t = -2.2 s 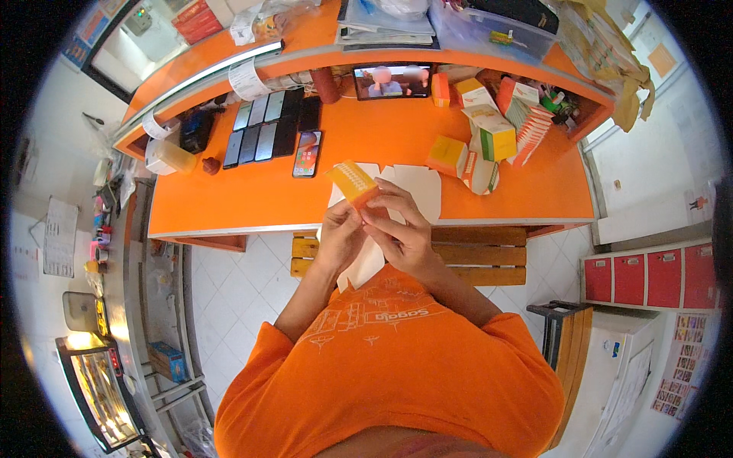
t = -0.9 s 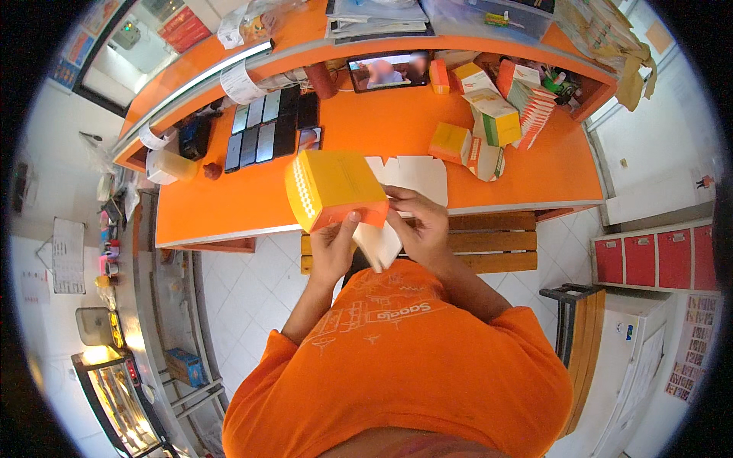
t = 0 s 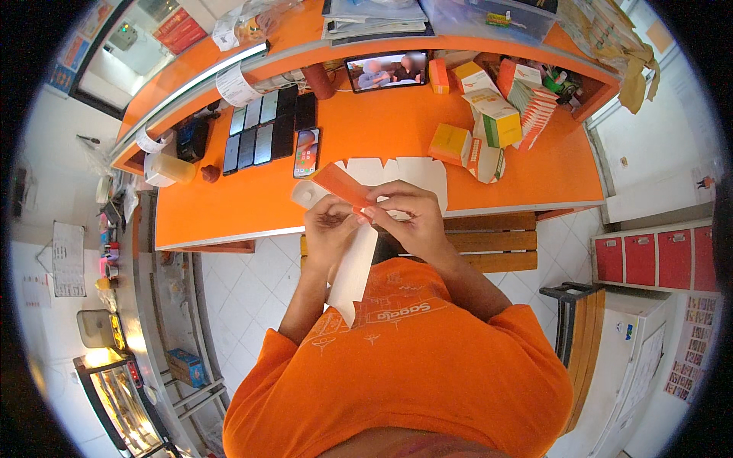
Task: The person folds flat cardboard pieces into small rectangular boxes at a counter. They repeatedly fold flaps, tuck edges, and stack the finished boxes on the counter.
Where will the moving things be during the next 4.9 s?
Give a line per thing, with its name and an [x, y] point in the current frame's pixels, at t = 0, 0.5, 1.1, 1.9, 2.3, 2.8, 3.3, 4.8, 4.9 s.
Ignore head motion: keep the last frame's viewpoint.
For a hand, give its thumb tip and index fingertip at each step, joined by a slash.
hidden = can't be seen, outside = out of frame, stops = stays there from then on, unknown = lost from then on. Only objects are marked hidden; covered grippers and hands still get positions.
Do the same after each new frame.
yellow and white printed food box: [346, 206] [351, 207] [355, 212] [357, 210] [356, 205] [349, 190] [362, 207] [347, 186] [349, 198]
left hand: [363, 217]/[356, 200] [367, 221]/[363, 206] [373, 225]/[364, 210] [377, 227]/[372, 215] [377, 223]/[372, 213] [362, 208]/[363, 196] [345, 226]/[354, 205] [332, 210]/[337, 193] [340, 214]/[347, 201]
right hand: [371, 213]/[371, 206] [375, 221]/[380, 210] [387, 222]/[389, 217] [387, 220]/[392, 214] [380, 216]/[389, 213] [372, 224]/[367, 209] [375, 225]/[384, 174] [383, 220]/[384, 200] [386, 218]/[388, 200]

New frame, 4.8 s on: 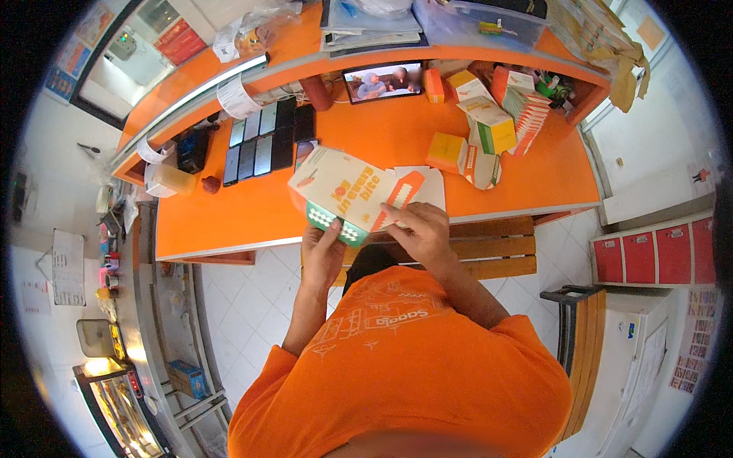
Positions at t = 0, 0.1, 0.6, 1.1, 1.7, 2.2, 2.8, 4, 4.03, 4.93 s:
yellow and white printed food box: [347, 195] [349, 207] [332, 216] [333, 218] [374, 195] [368, 222] [353, 207] [365, 232] [365, 235] [494, 111]
left hand: [333, 219]/[337, 202] [341, 222]/[347, 210] [367, 230]/[372, 219] [350, 224]/[345, 208] [338, 216]/[349, 205] [371, 222]/[370, 217] [364, 219]/[362, 200] [370, 241]/[354, 213] [368, 240]/[356, 218] [348, 219]/[345, 213]
right hand: [383, 227]/[383, 207] [386, 225]/[387, 207] [381, 229]/[380, 217] [375, 237]/[373, 225] [375, 241]/[373, 231] [385, 213]/[387, 206] [372, 232]/[364, 207] [408, 218]/[403, 204] [408, 221]/[403, 208] [510, 145]/[513, 144]

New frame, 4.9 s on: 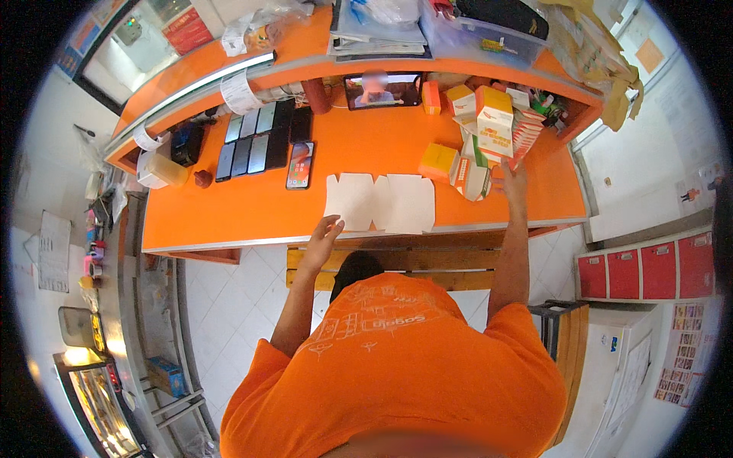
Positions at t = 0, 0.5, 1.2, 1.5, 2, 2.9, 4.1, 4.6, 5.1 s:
yellow and white printed food box: [494, 124] [447, 121] stops
flat white cardboard blank: [380, 203] [380, 204] [386, 208] [387, 215] [354, 184] [280, 212] [294, 189] [281, 196] [329, 192]
left hand: [339, 222]/[336, 217] [344, 205]/[328, 199] [372, 246]/[370, 224] [373, 259]/[374, 243] [302, 223]/[308, 213] [345, 229]/[339, 215] [305, 213]/[314, 207] [318, 228]/[310, 219] [323, 231]/[323, 223]
right hand: [501, 159]/[505, 158] [420, 205]/[434, 202] [412, 193]/[415, 191] [417, 185]/[418, 181] [408, 195]/[406, 188] [354, 228]/[354, 213] [362, 227]/[362, 214] [356, 221]/[352, 204] [365, 220]/[369, 201]

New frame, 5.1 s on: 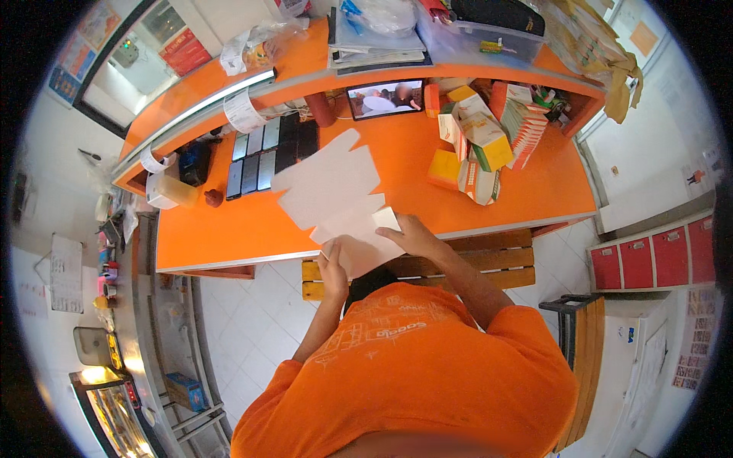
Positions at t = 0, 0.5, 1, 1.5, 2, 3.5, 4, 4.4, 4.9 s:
yellow and white printed food box: [450, 132] [450, 132] [483, 121] [390, 197] [365, 227] [366, 234] [361, 225] hidden hidden
flat white cardboard blank: [340, 206] [362, 216] [358, 227] [361, 186] stops
yellow and white printed food box: [462, 174] [462, 174] [462, 174] [462, 174] [462, 175] [439, 174] [359, 214] [360, 229] [359, 231]
yellow and white food box with green flap: [488, 139] [488, 139] [488, 139] [488, 139] [488, 139] [488, 139] [488, 139] [488, 139] [433, 135]
left hand: [337, 244]/[336, 236] [348, 231]/[347, 228] [342, 242]/[330, 239] [392, 219]/[376, 193] [363, 242]/[347, 219] [367, 247]/[350, 225] [361, 239]/[349, 221] [356, 242]/[339, 227] [361, 244]/[342, 229]
right hand: [378, 231]/[381, 211] [454, 161]/[473, 144] [495, 153]/[494, 155] [419, 236]/[414, 233] [472, 203]/[481, 187] [441, 213]/[450, 180] [379, 260]/[376, 224] [418, 165]/[428, 145] [418, 173]/[424, 167]

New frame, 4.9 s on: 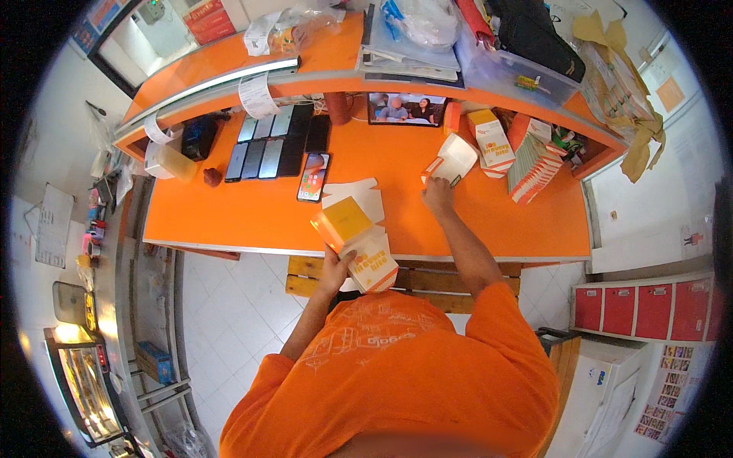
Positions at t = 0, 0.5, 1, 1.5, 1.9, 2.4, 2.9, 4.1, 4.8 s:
yellow and white printed food box: [356, 242] [377, 228] [369, 210] [372, 216] [354, 221] hidden hidden hidden hidden
yellow and white food box with green flap: [451, 161] [411, 207] [359, 261] [360, 281] [385, 240] [364, 247] [355, 255] [371, 226] [371, 226]
orange-sided printed food box: [452, 117] [452, 117] [452, 117] [452, 117] [452, 117] [452, 117] [452, 117] [434, 233] [413, 227]
left hand: [355, 252]/[339, 233] [384, 238]/[372, 214] [383, 252]/[378, 231] [384, 268]/[375, 239] [371, 251]/[353, 220] [363, 251]/[344, 232] [348, 257]/[331, 238] [420, 234]/[415, 223] [399, 244]/[395, 235]
right hand: [423, 188]/[431, 183] [430, 244]/[425, 241] [412, 268]/[421, 265] [378, 303]/[381, 269] [387, 286]/[398, 247] [378, 277]/[378, 258] [441, 137]/[442, 133] [456, 250]/[470, 223] [428, 265]/[431, 252]

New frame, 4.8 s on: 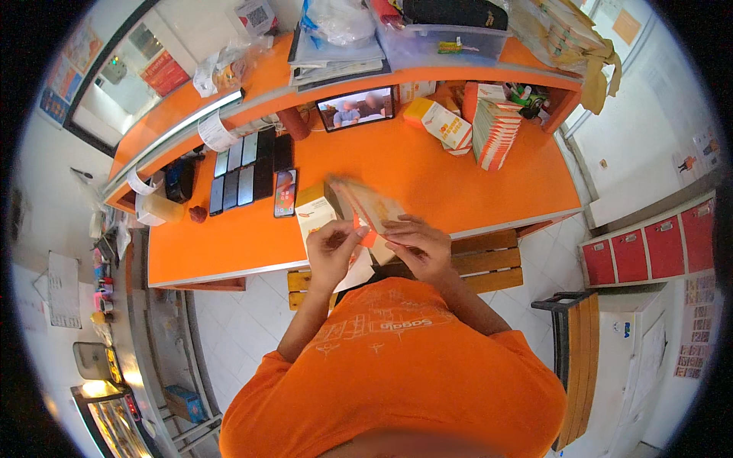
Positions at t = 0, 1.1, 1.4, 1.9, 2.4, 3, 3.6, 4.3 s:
orange-sided printed food box: [366, 214] [335, 251] [325, 245] [321, 239] [325, 230] [342, 253] [330, 225] [317, 253]
left hand: [360, 233]/[355, 227] [338, 243]/[337, 235] [335, 239]/[335, 232] [344, 281]/[337, 234] [335, 246]/[337, 242] [296, 248]/[341, 226] [306, 245]/[318, 229] [324, 247]/[337, 231]
right hand: [389, 247]/[387, 233] [352, 244]/[351, 235] [346, 243]/[346, 235] [345, 244]/[349, 236] [346, 250]/[345, 231] [376, 243]/[370, 243] [360, 272]/[346, 238] [357, 256]/[353, 237]

